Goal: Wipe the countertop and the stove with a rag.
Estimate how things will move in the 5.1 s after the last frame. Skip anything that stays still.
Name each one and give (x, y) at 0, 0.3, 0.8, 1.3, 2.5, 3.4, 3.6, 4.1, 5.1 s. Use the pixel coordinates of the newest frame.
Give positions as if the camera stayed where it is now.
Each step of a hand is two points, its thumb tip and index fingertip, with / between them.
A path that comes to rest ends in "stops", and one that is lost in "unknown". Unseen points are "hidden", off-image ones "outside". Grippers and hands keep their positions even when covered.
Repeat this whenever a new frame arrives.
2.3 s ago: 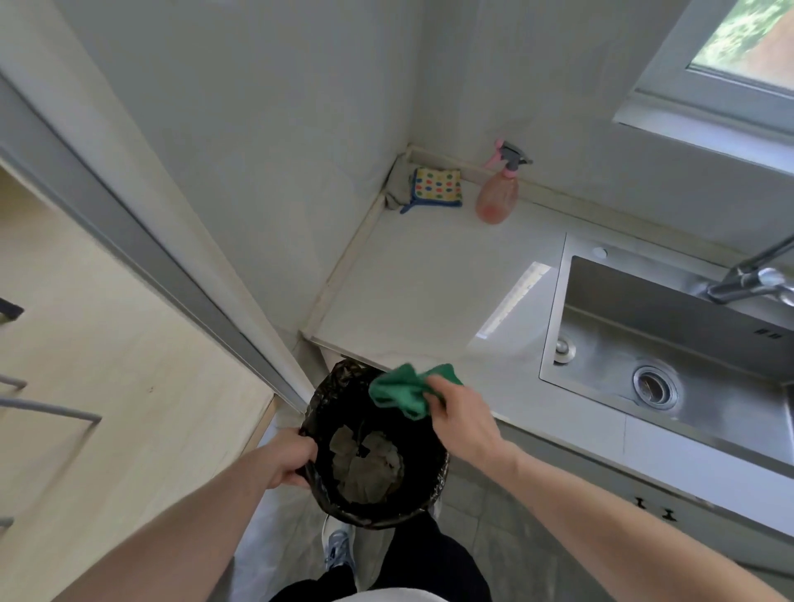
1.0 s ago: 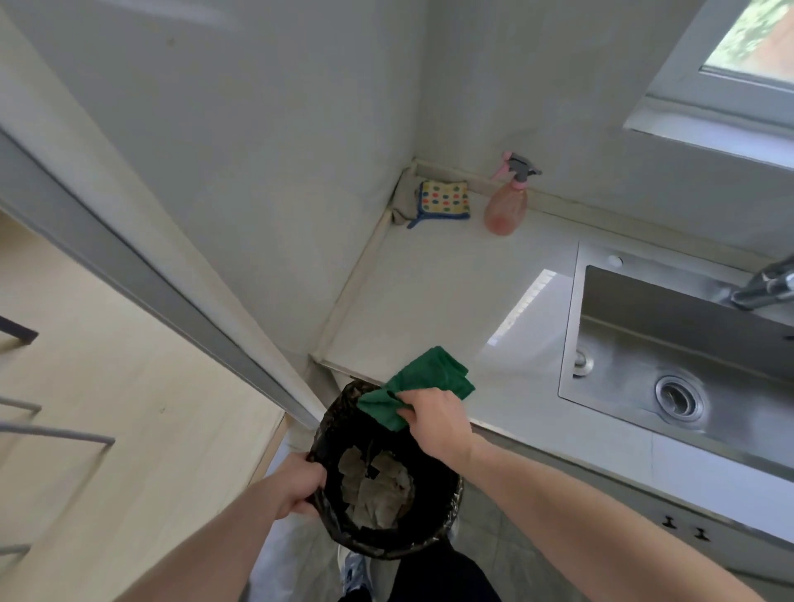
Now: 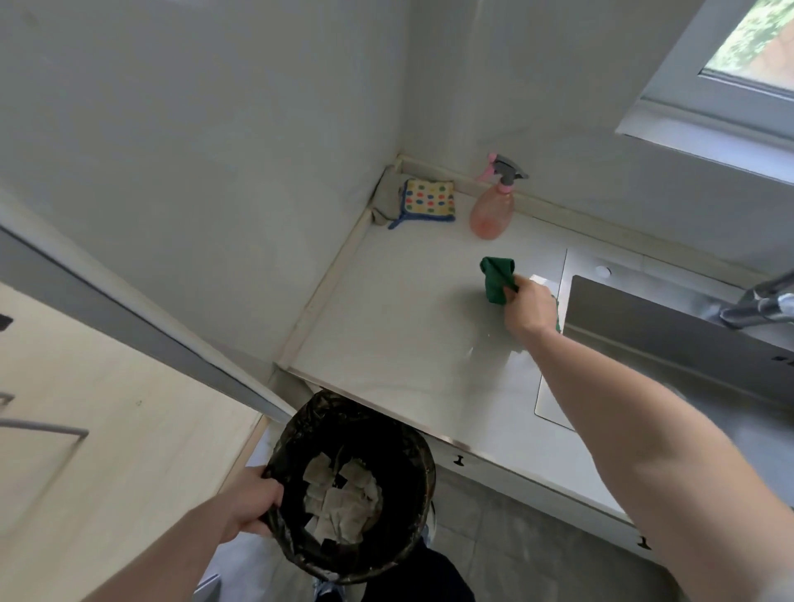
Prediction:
green rag: (500, 278) (506, 297) (418, 361) (448, 406) (361, 350) (360, 486) (417, 458) (497, 422) (716, 516)
trash bin with black liner: (350, 488) (353, 486) (354, 488) (361, 497) (340, 497) (345, 509) (353, 524) (395, 536) outside
left hand: (269, 507)/(285, 494) (275, 508)/(291, 494) (279, 511)/(294, 498) (287, 517)/(302, 505) (269, 524)/(282, 510) (277, 532)/(292, 514) (278, 544)/(295, 524) (319, 564)/(331, 546) outside
right hand: (518, 297)/(506, 295) (480, 300)/(481, 293) (402, 372)/(396, 372) (469, 393)/(462, 395) (348, 361)/(345, 345) (378, 475)/(371, 463) (434, 460)/(425, 454) (495, 441)/(477, 421) (754, 534)/(729, 509)

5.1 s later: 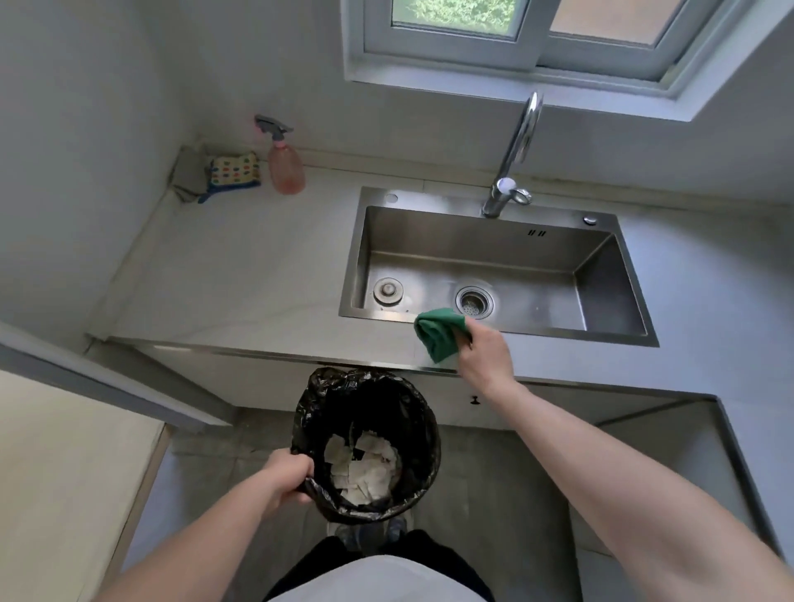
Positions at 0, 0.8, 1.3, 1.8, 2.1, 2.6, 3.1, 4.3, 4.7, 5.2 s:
green rag: (440, 333) (594, 324) (546, 338) (466, 386) (468, 386) (560, 311) (522, 338) (505, 340) (473, 339) (398, 323)
trash bin with black liner: (366, 446) (427, 440) (446, 439) (442, 443) (440, 443) (423, 440) (423, 438) (428, 434) (419, 432) (383, 432)
left hand: (304, 476)/(311, 470) (374, 474)/(379, 468) (400, 483)/(404, 473) (392, 471)/(398, 462) (385, 462)/(395, 455) (365, 460)/(374, 454) (365, 460)/(374, 453) (374, 467)/(382, 456) (364, 468)/(373, 458) (331, 479)/(337, 468)
right hand: (463, 335)/(449, 325) (619, 338)/(606, 329) (532, 346)/(519, 330) (467, 385)/(451, 384) (507, 378)/(491, 375) (598, 300)/(580, 281) (518, 371)/(507, 345) (489, 338)/(494, 317) (465, 360)/(460, 329) (394, 340)/(382, 323)

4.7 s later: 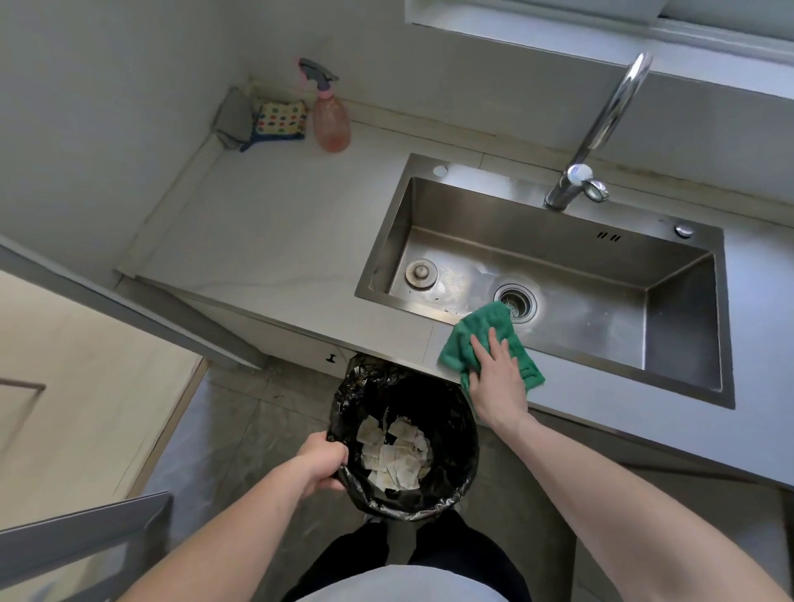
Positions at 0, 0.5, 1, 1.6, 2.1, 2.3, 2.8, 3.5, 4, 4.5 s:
green rag: (488, 349) (407, 315) (433, 386) (475, 404) outside outside (764, 466) (793, 439) (676, 448) (769, 366)
trash bin with black liner: (403, 438) (367, 428) (384, 446) (436, 460) (556, 502) (604, 518) (647, 531) (633, 530) (610, 523) (581, 511)
left hand: (337, 463)/(349, 454) (304, 464)/(312, 454) (318, 469)/(328, 460) (372, 473)/(382, 466) (497, 512)/(501, 503) (542, 529)/(545, 519) (585, 540)/(588, 529) (575, 539)/(577, 527) (546, 519)/(550, 510) (515, 498)/(524, 491)
right hand: (473, 370)/(476, 334) (399, 333)/(391, 311) (451, 402)/(448, 361) (483, 428)/(472, 400) outside outside (755, 497)/(741, 460) outside (698, 461)/(693, 423) (789, 384)/(788, 362)

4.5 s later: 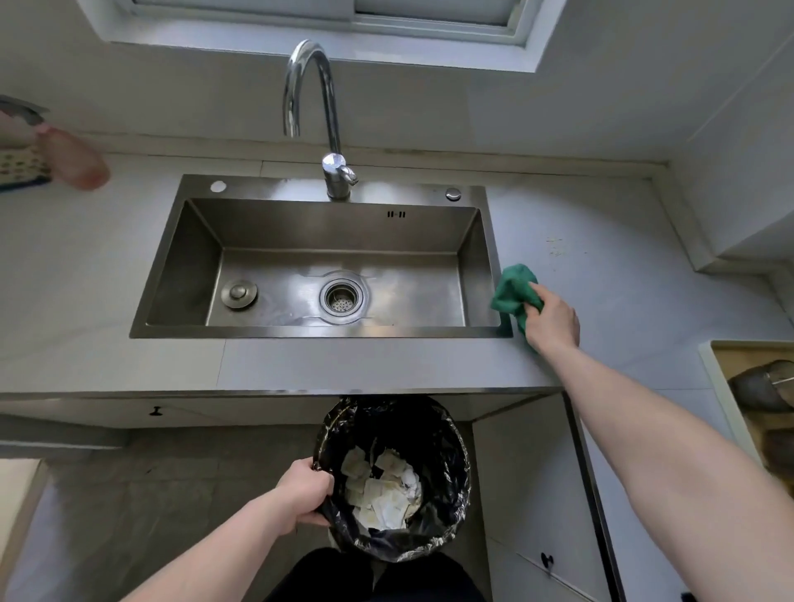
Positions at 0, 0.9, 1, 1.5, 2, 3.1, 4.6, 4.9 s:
green rag: (516, 293) (482, 362) (454, 390) (535, 334) (581, 236) (539, 292) (524, 260) (516, 262)
trash bin with black liner: (392, 478) (416, 470) (420, 472) (437, 473) (447, 468) (477, 465) (493, 467) (493, 466)
left hand: (323, 491)/(337, 480) (348, 482)/(363, 471) (355, 483)/(368, 473) (368, 482)/(384, 472) (382, 481)/(393, 474) (413, 477)/(425, 464) (427, 473)/(440, 460) (427, 471)/(440, 457)
right hand: (530, 304)/(528, 285) (487, 377)/(481, 360) (462, 404)/(455, 387) (551, 337)/(541, 331) (600, 250)/(593, 230) (545, 318)/(534, 300) (546, 270)/(533, 253) (518, 283)/(507, 264)

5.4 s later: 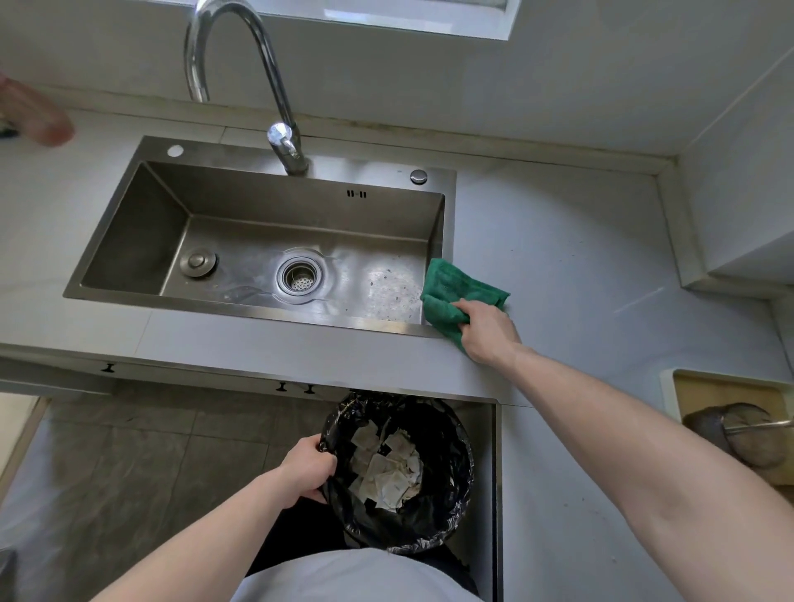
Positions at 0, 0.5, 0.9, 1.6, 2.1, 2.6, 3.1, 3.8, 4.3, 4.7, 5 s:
green rag: (457, 298) (444, 341) (424, 387) (483, 321) (438, 360) (534, 307) (633, 264) (583, 243) (521, 264) (484, 310) (454, 362)
trash bin with black liner: (396, 472) (407, 471) (412, 473) (410, 476) (402, 477) (401, 475) (403, 474) (398, 470) (402, 474) stops
right hand: (468, 324)/(449, 306) (459, 365)/(439, 350) (438, 401)/(422, 388) (498, 322)/(490, 323) (436, 387)/(436, 378) (545, 309)/(551, 308) (642, 272)/(646, 262) (564, 241)/(573, 232) (524, 286)/(511, 255) (488, 333)/(473, 306) (453, 379)/(444, 357)

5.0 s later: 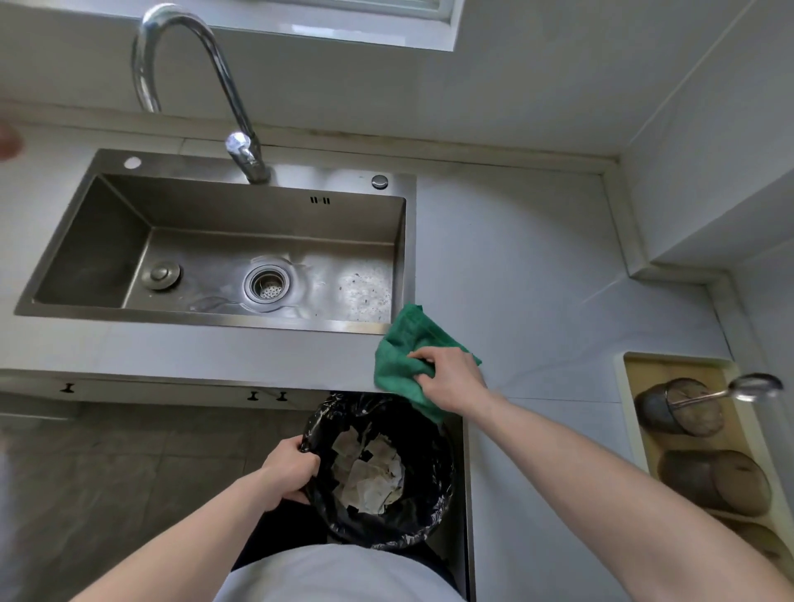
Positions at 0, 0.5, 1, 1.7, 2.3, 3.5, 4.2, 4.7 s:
green rag: (418, 357) (446, 353) (553, 262) (518, 266) (486, 247) (469, 262) (443, 293) (421, 344)
right hand: (418, 374)/(408, 353) (461, 352)/(461, 337) (564, 273)/(570, 264) (511, 287)/(514, 267) (504, 261)/(504, 240) (472, 286)/(466, 267) (445, 310)/(442, 294) (440, 364)/(424, 350)

